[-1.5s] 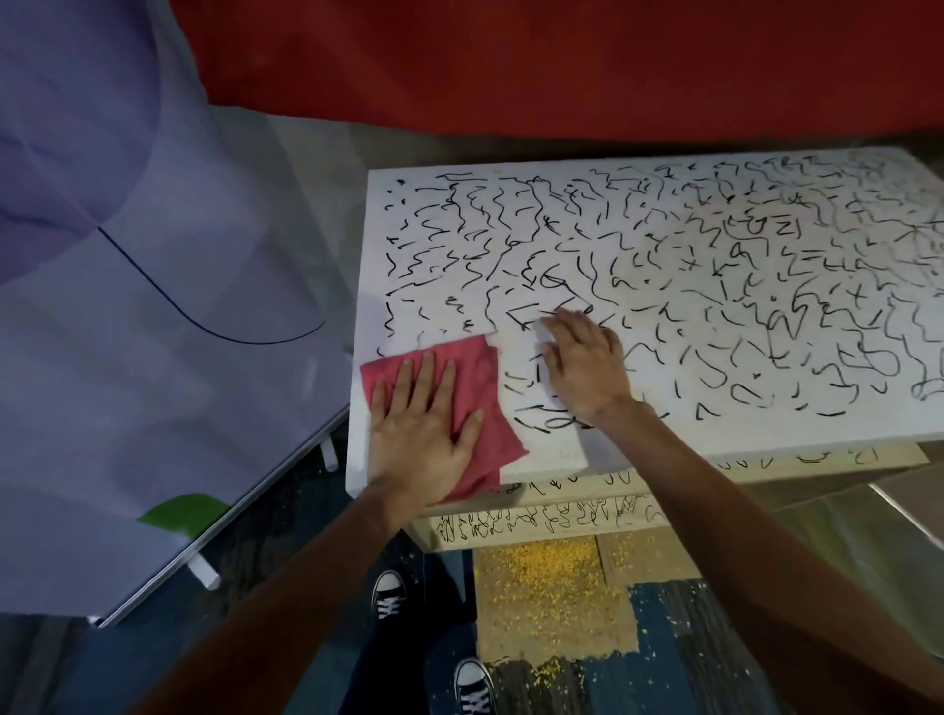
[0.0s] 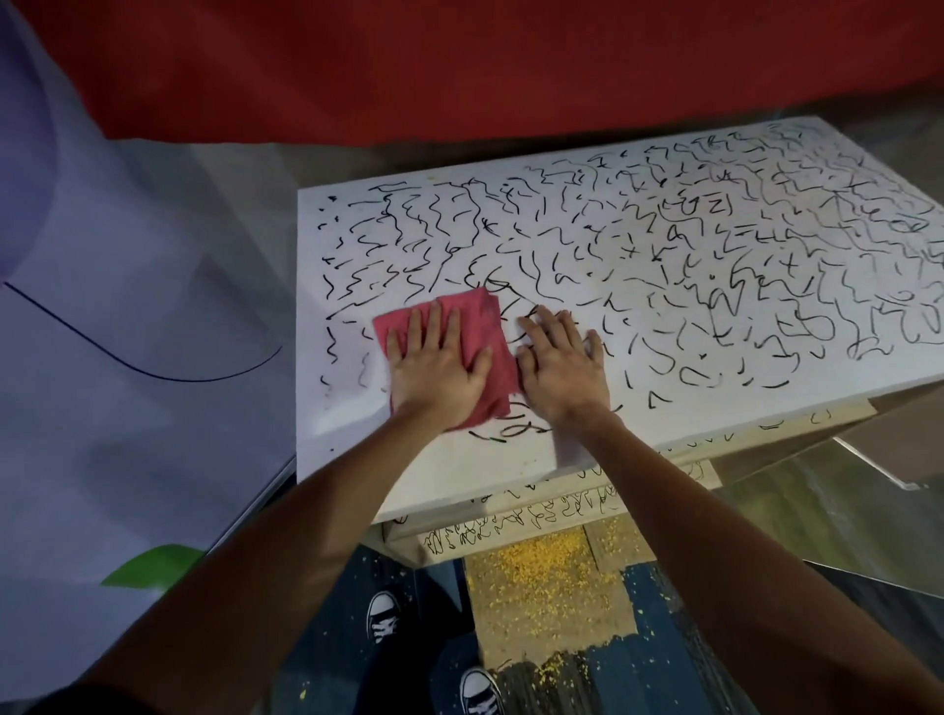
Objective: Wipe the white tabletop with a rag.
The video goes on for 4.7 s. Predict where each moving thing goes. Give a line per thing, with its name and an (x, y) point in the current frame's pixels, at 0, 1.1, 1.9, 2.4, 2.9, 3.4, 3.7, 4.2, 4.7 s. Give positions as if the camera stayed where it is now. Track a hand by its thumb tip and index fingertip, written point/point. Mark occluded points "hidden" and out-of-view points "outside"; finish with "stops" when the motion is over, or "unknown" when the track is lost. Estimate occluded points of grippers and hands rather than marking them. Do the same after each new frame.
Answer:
pink-red rag: (448, 358) (375, 424) (357, 366) (364, 454) (348, 370) (388, 288) (371, 375) (376, 403) (371, 436)
left hand: (487, 348)/(451, 308) (416, 403)/(385, 360) (396, 349)/(365, 309) (407, 436)/(384, 384) (293, 309)/(312, 301) (305, 266)/(297, 254) (311, 269)/(301, 258) (328, 279)/(317, 240) (339, 270)/(332, 245)
right hand: (524, 344)/(521, 312) (524, 344)/(523, 312) (522, 344)/(522, 312) (523, 345)/(523, 314) (335, 345)/(354, 311) (329, 278)/(342, 257) (332, 387)/(314, 369) (330, 417)/(320, 390) (319, 453)/(309, 426)

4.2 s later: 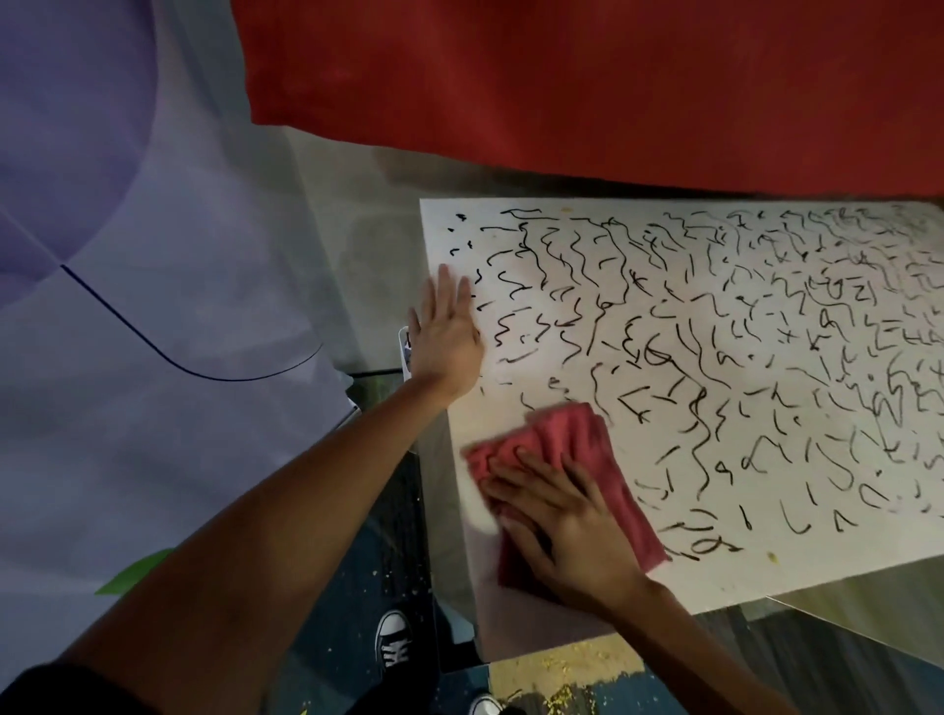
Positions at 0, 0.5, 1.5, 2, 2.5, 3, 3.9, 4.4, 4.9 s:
pink-red rag: (562, 501) (563, 545) (576, 570) (706, 565) (762, 569) (782, 569) (716, 584) (727, 577) (761, 575)
left hand: (466, 319)/(455, 270) (482, 312)/(469, 277) (489, 316)/(465, 277) (508, 345)/(471, 306) stops
right hand: (504, 511)/(484, 470) (497, 558)/(479, 518) (521, 586)/(496, 557) (666, 561)/(646, 541) (726, 544)/(711, 518) (753, 552)/(746, 525) (679, 549)/(666, 496) (683, 572)/(665, 555) (721, 546)/(699, 518)

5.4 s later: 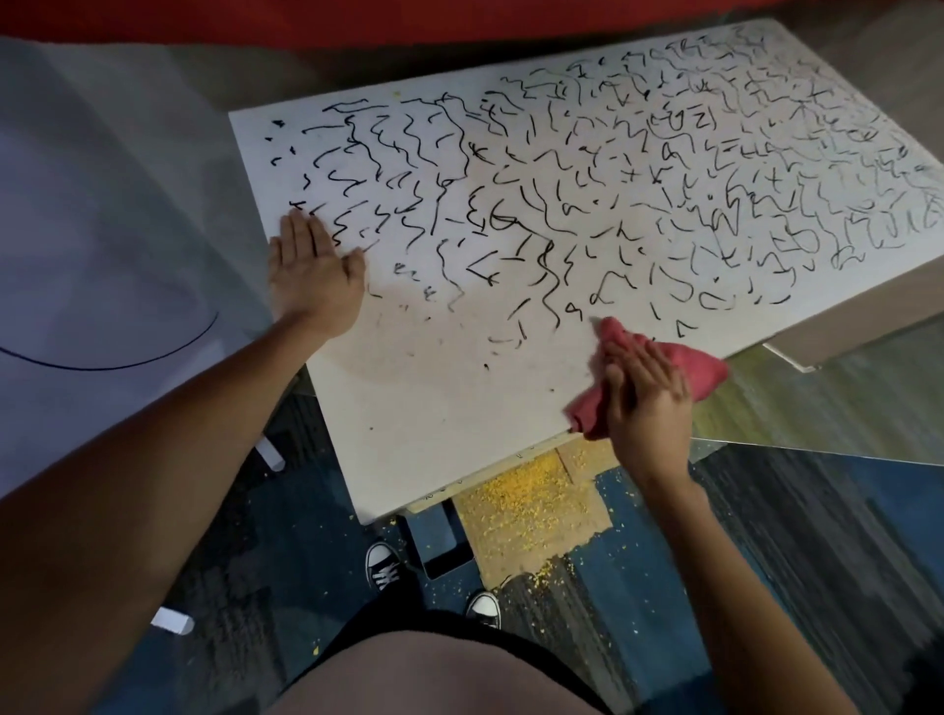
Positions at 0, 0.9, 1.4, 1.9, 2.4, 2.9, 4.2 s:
pink-red rag: (645, 380) (519, 418) (514, 413) (514, 410) (421, 468) (428, 449) (458, 287)
left hand: (350, 247)/(302, 214) (348, 248)/(302, 214) (350, 250)/(304, 213) (350, 250)/(305, 214) (349, 247)/(305, 212) (349, 246)/(304, 213) (330, 242)/(309, 210)
right hand: (611, 362)/(612, 339) (474, 403)/(467, 397) (465, 405)/(448, 374) (461, 396)/(446, 363) (375, 512)/(342, 478) (365, 487)/(335, 467) (398, 264)/(383, 236)

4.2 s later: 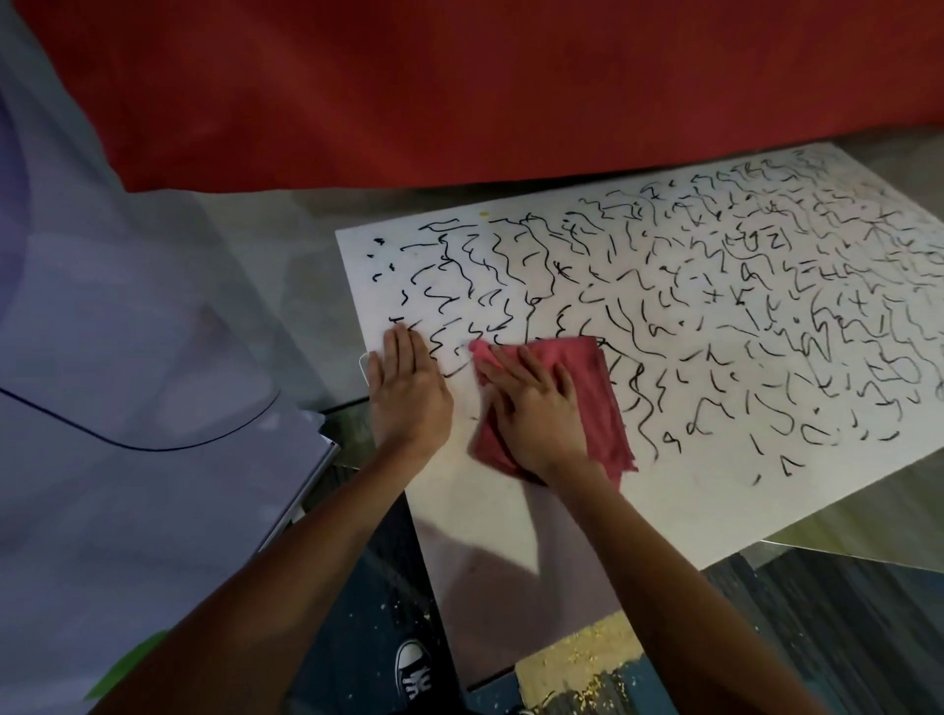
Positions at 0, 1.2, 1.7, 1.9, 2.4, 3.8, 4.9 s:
pink-red rag: (552, 410) (541, 460) (531, 508) (524, 507) (501, 478) (435, 376) (446, 394)
left hand: (428, 360)/(407, 326) (509, 364)/(496, 320) (606, 471)/(525, 412) (596, 470)/(529, 411) (557, 446)/(514, 406) (478, 346)/(430, 302) (501, 362)/(419, 314)
right hand: (494, 386)/(477, 355) (532, 387)/(510, 368) (601, 384)/(586, 368) (599, 384)/(583, 371) (598, 355)/(575, 351) (571, 340)/(570, 310) (570, 343)/(571, 309)

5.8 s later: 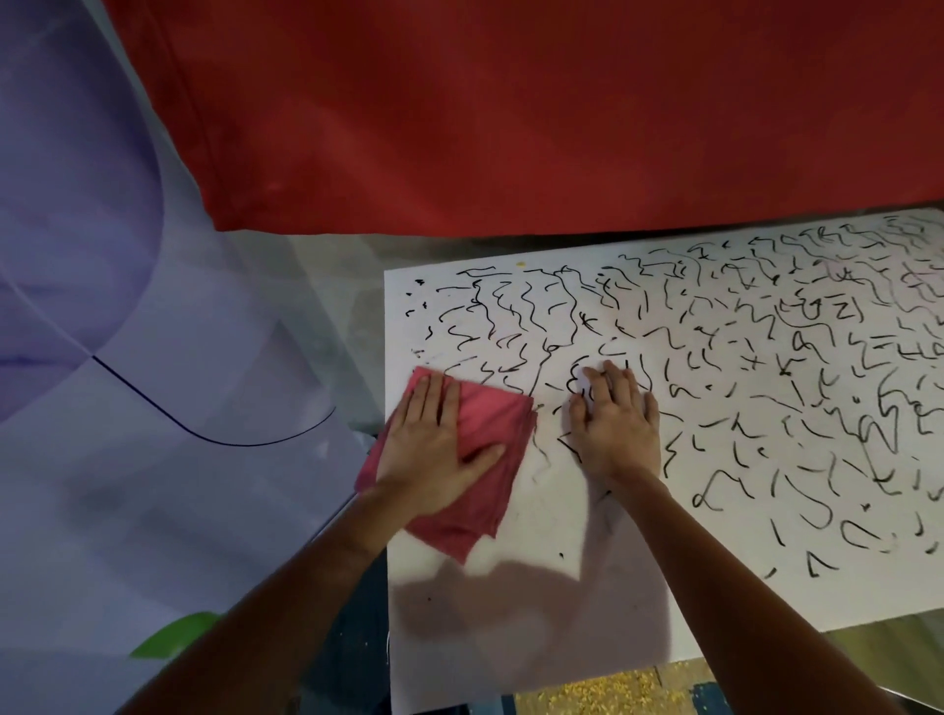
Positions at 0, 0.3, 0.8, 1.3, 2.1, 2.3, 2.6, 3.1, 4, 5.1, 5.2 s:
pink-red rag: (450, 458) (446, 388) (460, 461) (488, 475) (517, 556) (502, 501) (491, 513) (482, 506) (433, 312) (439, 350) (435, 321)
left hand: (505, 444)/(450, 366) (488, 374)/(442, 325) (521, 442)/(453, 377) (536, 454)/(480, 393) (591, 550)/(519, 445) (577, 489)/(506, 421) (553, 513)/(511, 430) (554, 521)/(504, 418) (467, 302)/(433, 267) (482, 341)/(446, 301) (476, 312)/(438, 276)
right hand: (578, 398)/(584, 366) (579, 395)/(586, 364) (578, 397)/(586, 365) (616, 415)/(612, 385) (618, 414)/(612, 383) (617, 416)/(609, 386) (618, 414)/(611, 385) (620, 416)/(615, 388) (560, 352)/(567, 327) stops

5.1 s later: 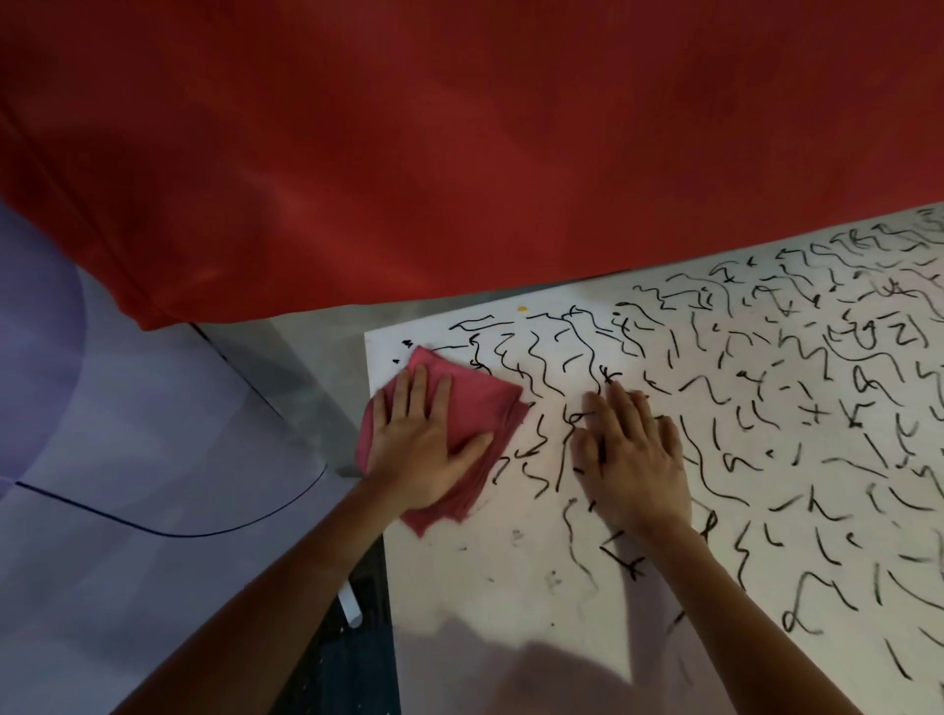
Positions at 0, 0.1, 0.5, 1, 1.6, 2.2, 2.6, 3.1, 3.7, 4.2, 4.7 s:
pink-red rag: (440, 436) (430, 391) (442, 466) (435, 413) (439, 456) (426, 427) (428, 451) (431, 478) (447, 543) (464, 595) (457, 557)
left hand: (492, 430)/(440, 368) (478, 378)/(427, 333) (493, 467)/(443, 397) (487, 404)/(430, 359) (482, 412)/(417, 365) (467, 398)/(414, 343) (474, 430)/(416, 361) (478, 446)/(414, 381) (498, 512)/(436, 418) (527, 568)/(455, 455) (520, 532)/(445, 432)

